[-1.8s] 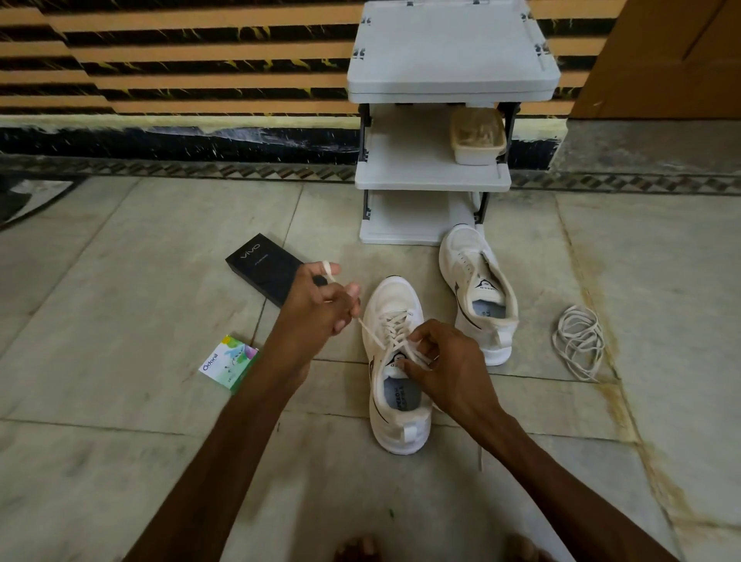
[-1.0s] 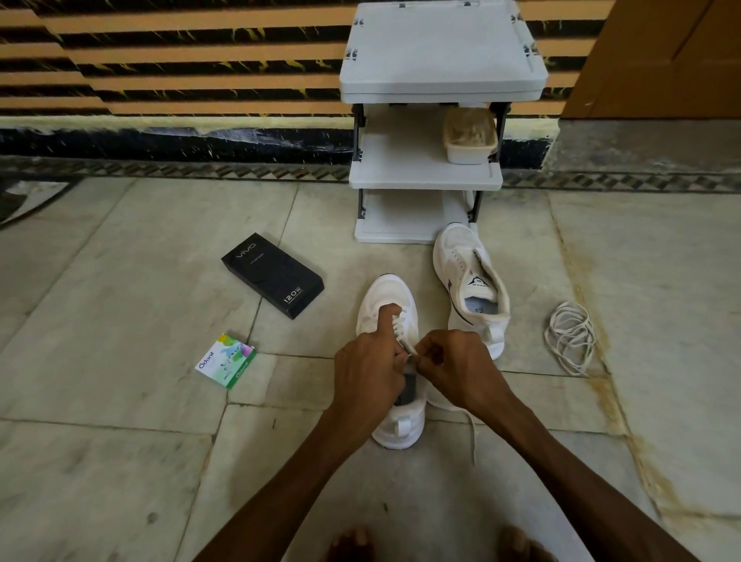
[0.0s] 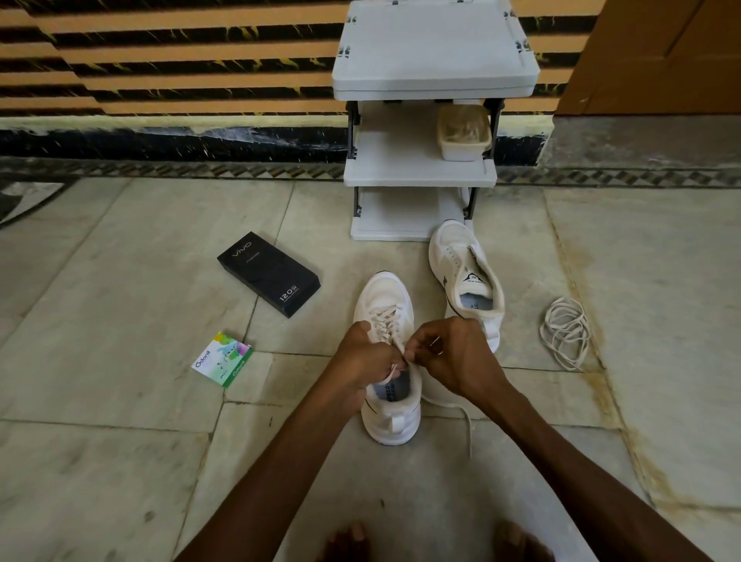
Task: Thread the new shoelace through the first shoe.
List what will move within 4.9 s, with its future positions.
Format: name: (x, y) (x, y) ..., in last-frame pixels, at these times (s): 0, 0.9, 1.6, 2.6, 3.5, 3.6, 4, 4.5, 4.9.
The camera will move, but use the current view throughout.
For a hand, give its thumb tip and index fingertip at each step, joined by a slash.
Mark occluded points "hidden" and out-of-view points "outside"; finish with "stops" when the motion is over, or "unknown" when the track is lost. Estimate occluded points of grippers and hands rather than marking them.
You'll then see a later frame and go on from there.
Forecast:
white shoelace: (394, 337) (410, 338) (399, 330) (387, 333) (413, 329) (415, 328) (399, 336) (404, 337) (402, 326)
left hand: (403, 361)/(380, 326) (406, 351)/(406, 319) (389, 357)/(378, 291) (383, 347)/(379, 325) (412, 341)/(409, 323) (411, 320)/(410, 319) (385, 289)/(390, 287) (385, 302)/(396, 307) (381, 322)/(400, 322)
right hand: (410, 352)/(409, 353) (448, 289)/(444, 292) (432, 295)/(439, 327) (400, 349)/(405, 326) (430, 318)/(411, 315) (427, 307)/(417, 305) (438, 386)/(438, 384) (424, 319)/(421, 315) (425, 312)/(430, 317)

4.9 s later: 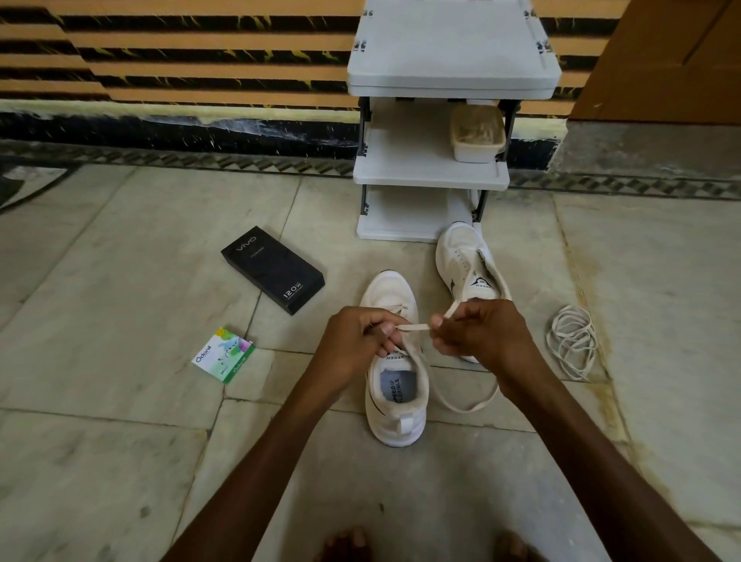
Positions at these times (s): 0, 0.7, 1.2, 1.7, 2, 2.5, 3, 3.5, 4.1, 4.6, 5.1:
white sneaker: (395, 359) (388, 358) (385, 356) (380, 355) (380, 356) (382, 358) (380, 357) (376, 358) (381, 357) (386, 356) (387, 355)
white shoelace: (410, 329) (390, 332) (388, 330) (386, 324) (388, 325) (390, 329) (388, 328) (386, 328) (386, 333) (385, 329) (392, 335)
left hand: (388, 324)/(407, 325) (382, 356)/(375, 353) (379, 357)/(376, 355) (368, 359)/(375, 360) (371, 353)/(373, 356) (375, 348)/(374, 354) (378, 348)/(376, 350) (375, 347)/(374, 348) (358, 364)/(361, 372) (358, 298)/(370, 303) (358, 284)/(373, 282)
right hand: (434, 316)/(439, 322) (395, 356)/(405, 354) (395, 364)/(391, 364) (393, 359)/(390, 353) (393, 359)/(388, 355) (390, 373)/(396, 358) (387, 361)/(395, 354) (386, 365)/(390, 355) (383, 370)/(409, 327) (381, 377)/(415, 327) (444, 321)/(430, 327)

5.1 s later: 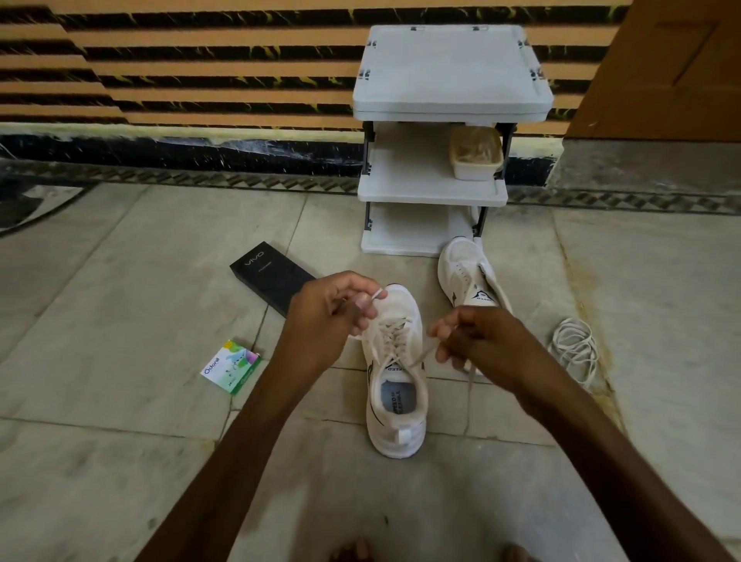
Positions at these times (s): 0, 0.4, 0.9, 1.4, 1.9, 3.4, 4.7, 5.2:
white sneaker: (395, 371) (395, 371) (395, 371) (395, 371) (395, 371) (400, 346) (396, 367) (396, 354)
white shoelace: (396, 345) (395, 334) (391, 319) (389, 319) (393, 319) (397, 312) (398, 338) (397, 315)
left hand: (363, 297)/(377, 294) (376, 213)/(388, 212) (380, 169)/(384, 158) (385, 169)/(387, 158) (393, 174)/(387, 163) (396, 161)/(398, 151) (398, 316)/(400, 313) (401, 268)/(404, 262)
right hand: (446, 332)/(432, 338) (445, 254)/(424, 238) (423, 184)/(408, 180) (409, 168)/(398, 159) (418, 164)/(412, 158) (434, 159)/(416, 153) (410, 318)/(405, 318) (423, 266)/(418, 267)

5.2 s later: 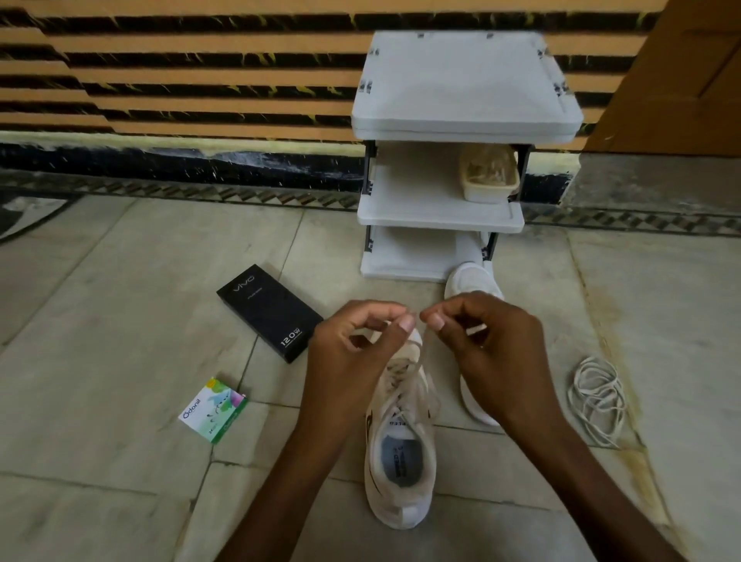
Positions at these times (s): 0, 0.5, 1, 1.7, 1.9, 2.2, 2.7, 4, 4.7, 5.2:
white sneaker: (399, 426) (403, 466) (411, 503) (405, 426) (403, 422) (400, 425) (393, 426) stops
white shoelace: (401, 378) (404, 407) (412, 433) (408, 385) (402, 387) (401, 390) (395, 393) (395, 395) (396, 382) (403, 381)
left hand: (406, 320)/(409, 313) (421, 227)/(432, 218) (429, 241)/(435, 226) (402, 388)/(374, 359) (409, 417)/(387, 419) (403, 421)/(385, 425) (385, 408)/(370, 424) (395, 351)/(408, 355) (381, 362)/(385, 380) (404, 385)/(403, 371)
right hand: (432, 317)/(426, 319) (456, 228)/(447, 233) (460, 222)/(452, 228) (435, 372)/(447, 382) (412, 414)/(450, 444) (404, 431)/(448, 452) (407, 442)/(429, 440) (402, 390)/(400, 380) (413, 377)/(422, 362) (411, 382)/(421, 365)

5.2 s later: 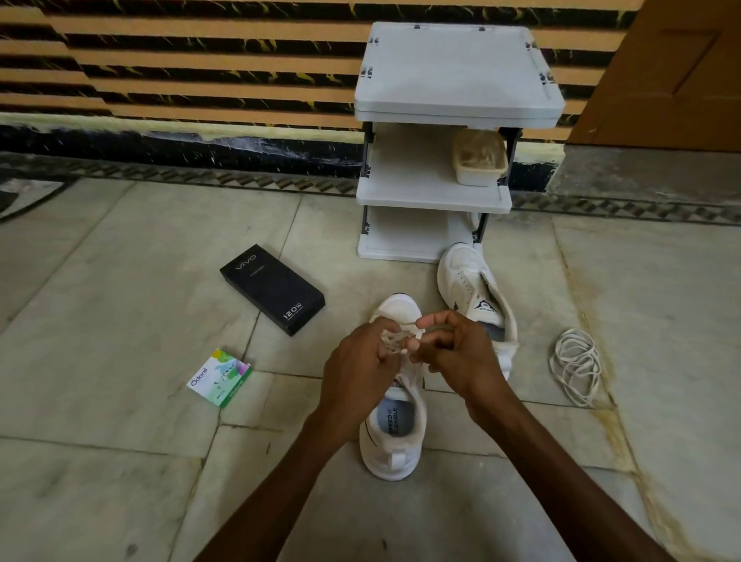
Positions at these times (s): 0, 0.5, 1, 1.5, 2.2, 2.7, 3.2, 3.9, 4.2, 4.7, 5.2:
white shoelace: (401, 344) (395, 348) (401, 351) (401, 348) (399, 349) (397, 377) (398, 378) (396, 374) (399, 376) (399, 358) (402, 355)
left hand: (402, 347)/(400, 336) (386, 324)/(383, 339) (397, 351)/(412, 349) (402, 357)/(387, 364) (405, 337)/(388, 332) (360, 367)/(334, 375) (334, 360)/(308, 373) (392, 377)/(389, 359) (396, 376)/(391, 358) (378, 363)/(387, 378) (392, 348)/(401, 343)
right hand: (409, 344)/(418, 329) (403, 345)/(412, 332) (413, 346)/(420, 332) (411, 351)/(418, 337) (402, 352)/(412, 338) (440, 380)/(444, 370) (442, 381)/(442, 373) (414, 397)/(404, 372) (414, 394)/(408, 376) (422, 363)/(427, 389) (426, 344)/(416, 352)

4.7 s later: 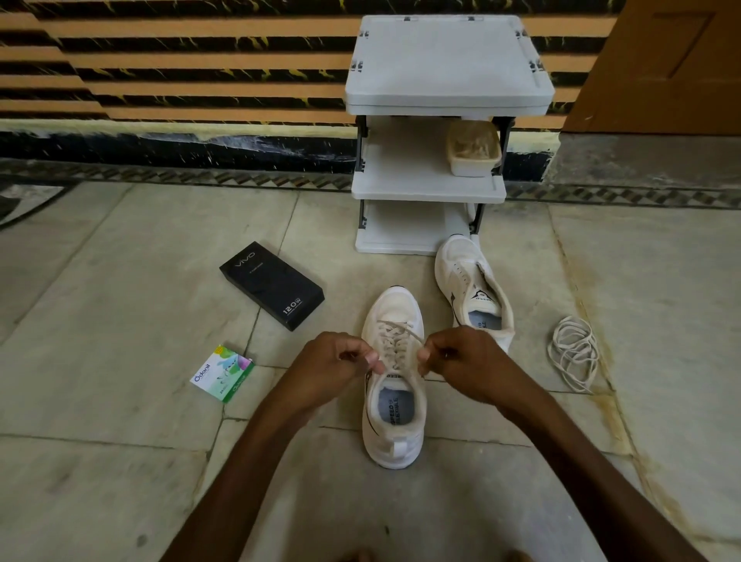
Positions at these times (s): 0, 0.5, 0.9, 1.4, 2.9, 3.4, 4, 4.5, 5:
left hand: (376, 353)/(384, 367) (388, 338)/(397, 333) (388, 330)/(394, 321) (388, 327)/(395, 316) (401, 345)/(408, 314) (399, 345)/(416, 320) (394, 350)/(396, 313) (392, 336)/(409, 339) (401, 332)/(399, 318)
right hand: (419, 352)/(423, 377) (421, 333)/(412, 341) (417, 325)/(407, 326) (408, 326)/(402, 320) (414, 342)/(422, 318) (402, 342)/(427, 319) (395, 352)/(426, 318) (398, 352)/(406, 327) (405, 348)/(399, 319)

